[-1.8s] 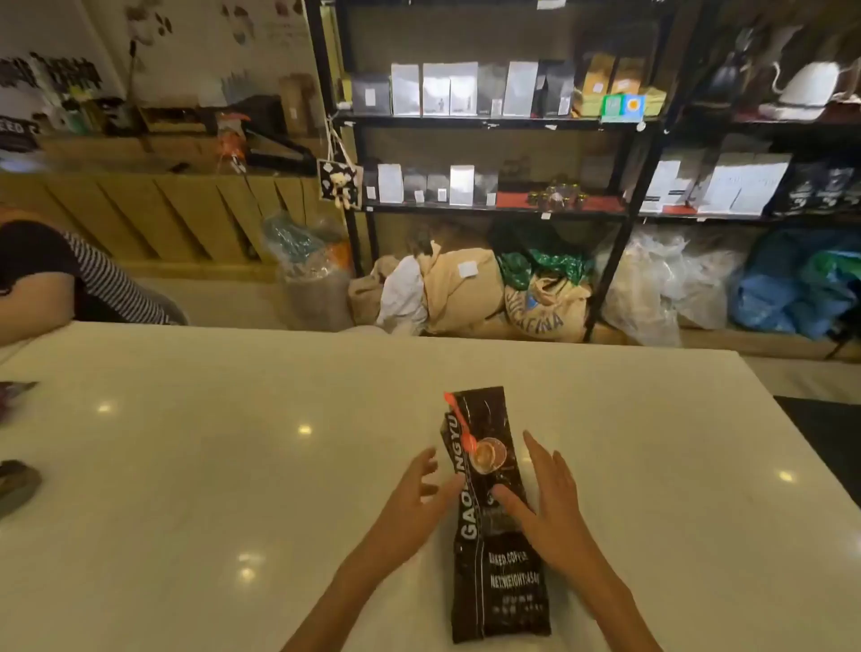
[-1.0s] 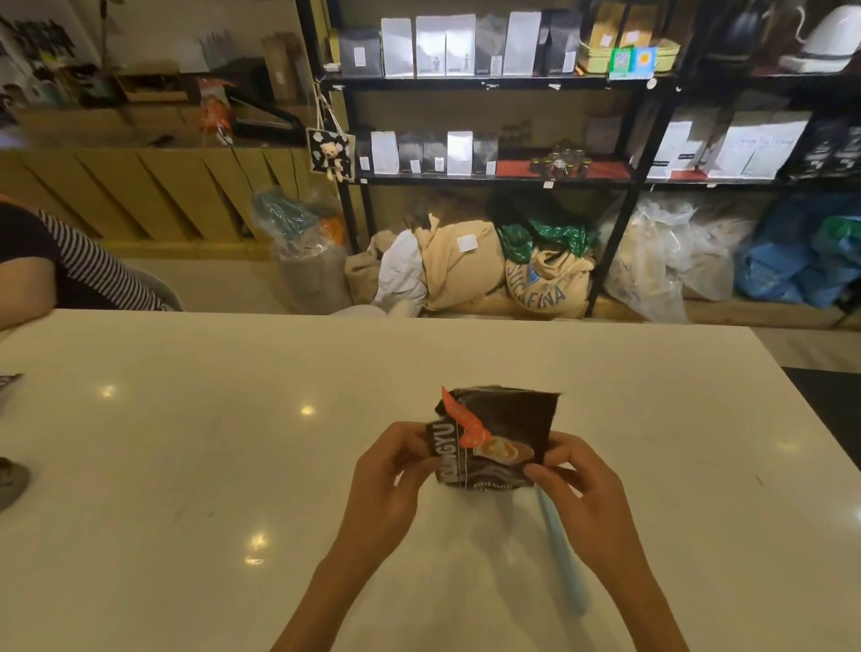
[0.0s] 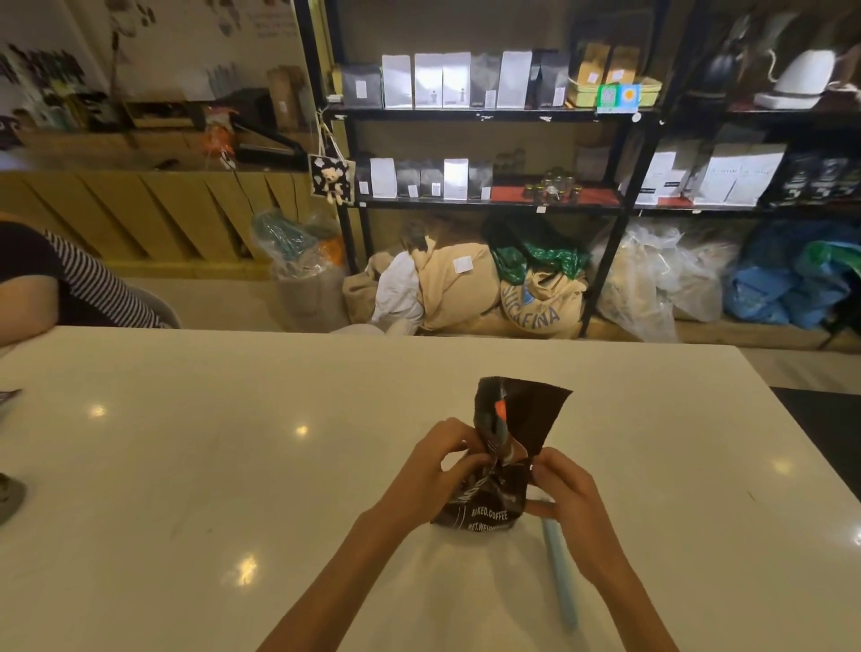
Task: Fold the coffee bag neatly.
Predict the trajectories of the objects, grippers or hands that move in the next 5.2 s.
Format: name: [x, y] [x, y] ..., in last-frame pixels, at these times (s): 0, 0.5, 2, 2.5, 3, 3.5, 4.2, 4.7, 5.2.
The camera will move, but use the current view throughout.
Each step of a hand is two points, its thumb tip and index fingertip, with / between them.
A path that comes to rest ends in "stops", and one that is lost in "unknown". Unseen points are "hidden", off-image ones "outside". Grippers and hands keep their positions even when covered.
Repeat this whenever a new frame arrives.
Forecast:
dark brown coffee bag: [499, 464] [484, 463] [468, 456] [456, 461] [469, 442] [459, 409] [460, 415] [455, 416] [471, 418]
left hand: [486, 449]/[488, 450] [479, 448]/[494, 441] [435, 407]/[428, 415] [427, 420]/[439, 404] [434, 411]/[458, 419] [492, 456]/[470, 419] [455, 413]/[447, 398] [438, 403]/[430, 383] [441, 429]/[445, 429]
right hand: [532, 465]/[514, 468] [499, 452]/[493, 445] [499, 442]/[491, 424] [494, 442]/[485, 440] [503, 444]/[487, 445] [472, 439]/[458, 430] [462, 429]/[473, 406] [475, 428]/[484, 429] [490, 433]/[496, 431]

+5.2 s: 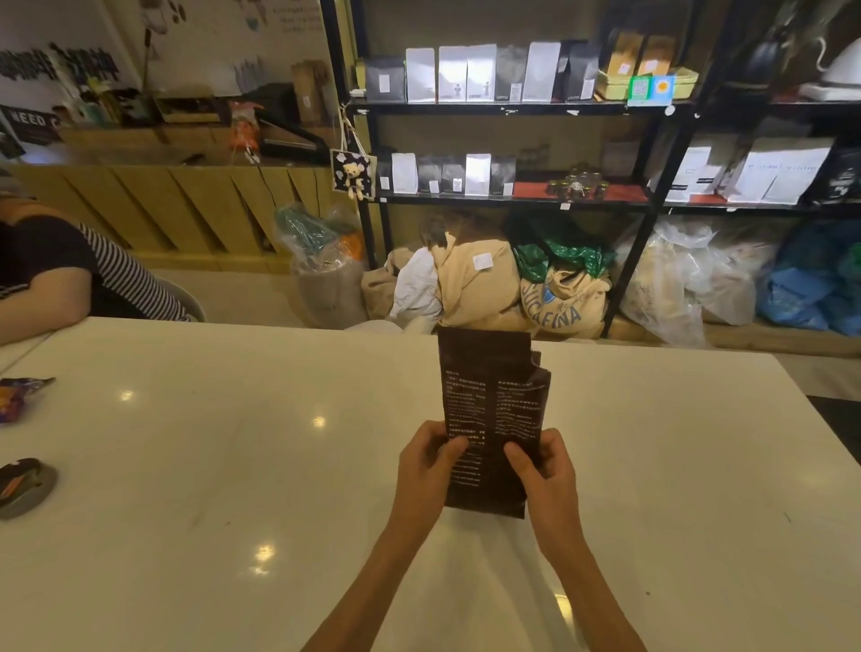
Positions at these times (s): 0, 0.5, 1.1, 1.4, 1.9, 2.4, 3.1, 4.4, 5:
dark brown coffee bag: [490, 423] [482, 427] [479, 424] [480, 441] [488, 487] [479, 459] [481, 481] [471, 470] [470, 467]
left hand: [459, 434]/[462, 434] [454, 446]/[454, 447] [457, 416]/[436, 392] [463, 424]/[459, 413] [445, 439]/[466, 436] [464, 408]/[466, 389] [475, 433]/[468, 438] [442, 442]/[450, 452] [437, 437]/[444, 446]
right hand: [510, 440]/[515, 439] [500, 446]/[503, 446] [502, 427]/[525, 397] [499, 428]/[495, 406] [525, 447]/[511, 451] [475, 396]/[467, 406] [498, 439]/[495, 435] [490, 437]/[487, 439] [578, 475]/[574, 473]

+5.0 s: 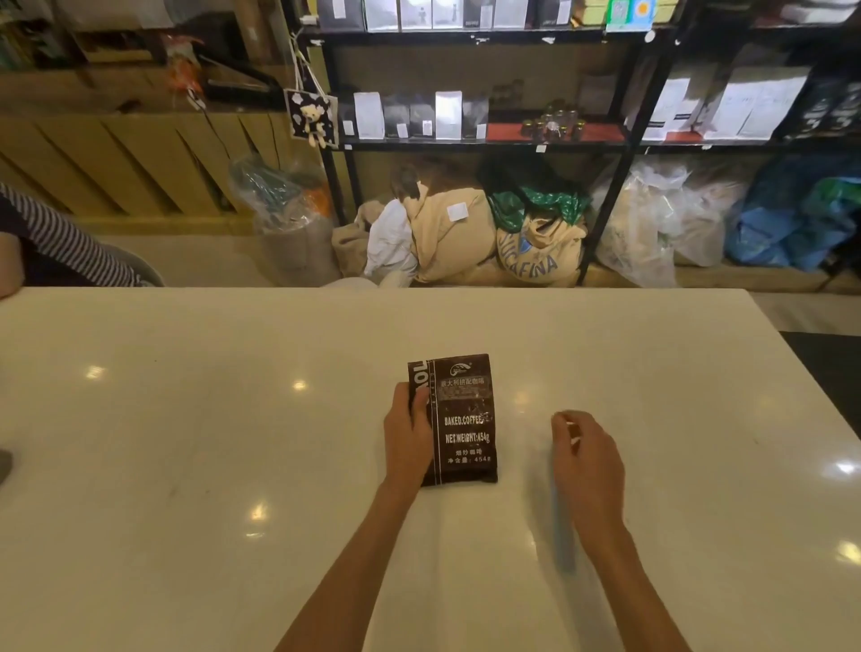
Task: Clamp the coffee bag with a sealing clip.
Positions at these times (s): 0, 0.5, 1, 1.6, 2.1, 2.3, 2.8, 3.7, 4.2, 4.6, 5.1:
dark brown coffee bag: [455, 418] [470, 439] [471, 450] [467, 440] [467, 440] [469, 442] [467, 441] [471, 438] [470, 440] [468, 439] [470, 431]
light blue sealing clip: [562, 504] [583, 477] [476, 452] [480, 478] [498, 401] [473, 401] [445, 391] [452, 378] [451, 382] [457, 383] [453, 375]
left hand: [419, 391]/[427, 399] [445, 405]/[443, 381] [446, 408]/[453, 413] [435, 393]/[449, 403] [458, 407]/[421, 365] [459, 407]/[408, 364] [461, 406]/[403, 364] [466, 400]/[441, 374] [436, 389]/[439, 381] [433, 389]/[436, 382] [463, 403]/[452, 388]
right hand: [562, 418]/[558, 416] [573, 481]/[573, 459] [511, 439]/[508, 430] [522, 464]/[502, 452] [554, 409]/[542, 400] [524, 399]/[516, 371] [492, 389]/[512, 348] [476, 389]/[480, 386] [470, 389]/[477, 389] [469, 390]/[476, 389] [476, 379]/[480, 375]

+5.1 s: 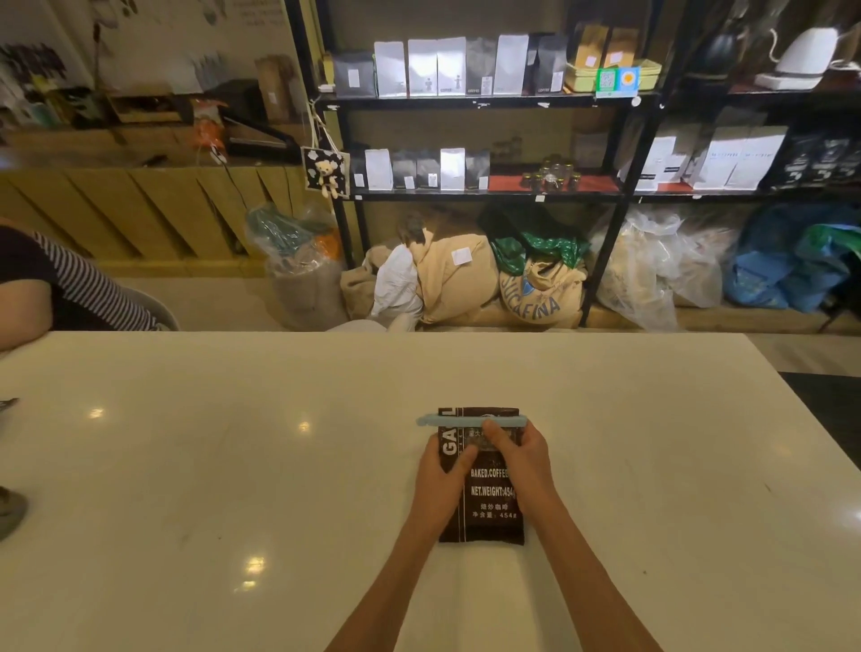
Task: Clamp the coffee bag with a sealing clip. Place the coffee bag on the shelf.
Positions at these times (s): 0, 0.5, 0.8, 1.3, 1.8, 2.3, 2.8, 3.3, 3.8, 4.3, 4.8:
dark brown coffee bag: [482, 475] [479, 455] [483, 463] [475, 475] [474, 475] [549, 548] outside hidden outside outside outside
light blue sealing clip: [472, 422] [469, 400] [476, 409] [465, 428] [465, 426] [547, 485] outside hidden outside outside outside
left hand: [474, 446]/[462, 431] [450, 424]/[454, 423] [450, 443]/[456, 447] [455, 474]/[447, 456] [444, 469]/[448, 456] [514, 523]/[525, 530] outside unknown
right hand: [487, 422]/[490, 418] [515, 417]/[494, 444] [479, 463]/[491, 444] [487, 473]/[495, 453] [501, 465]/[494, 461] [599, 547]/[569, 541] outside unknown

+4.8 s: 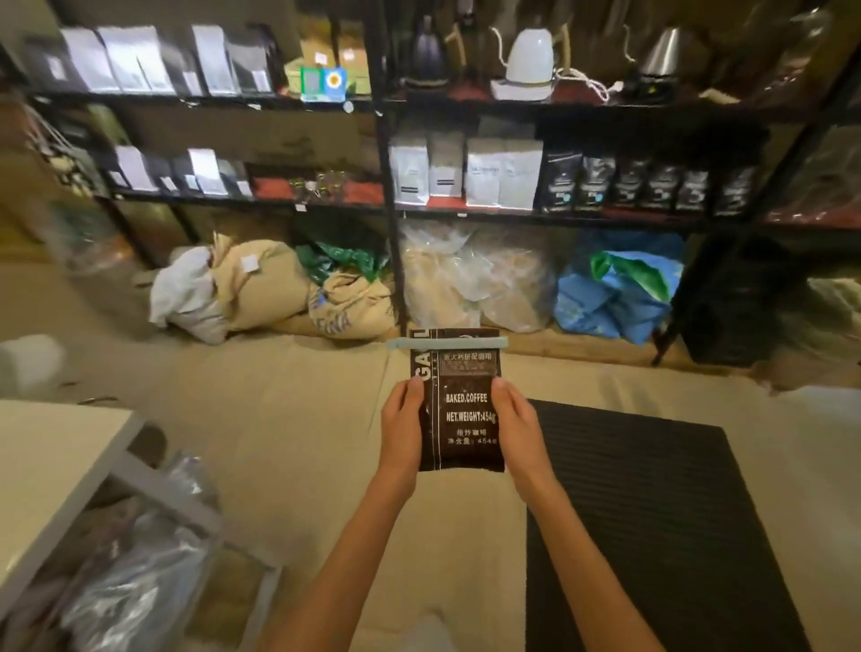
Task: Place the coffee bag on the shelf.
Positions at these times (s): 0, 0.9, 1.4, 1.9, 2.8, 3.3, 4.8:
dark brown coffee bag: [457, 399] [330, 216] [293, 161] [251, 151] [231, 145] [246, 161] [253, 169]
light blue sealing clip: [448, 343] [316, 186] [281, 136] [243, 130] [232, 136] [246, 156] [253, 163]
left hand: [421, 382]/[439, 391] [305, 208]/[317, 212] [273, 154]/[283, 156] [233, 143]/[244, 156] [226, 145]/[230, 146] [231, 164]/[241, 164] [231, 164]/[241, 161]
right hand: [493, 380]/[477, 385] [346, 197]/[338, 207] [307, 146]/[301, 157] [262, 139]/[257, 149] [231, 134]/[236, 131] [250, 155]/[254, 154] [255, 163]/[262, 160]

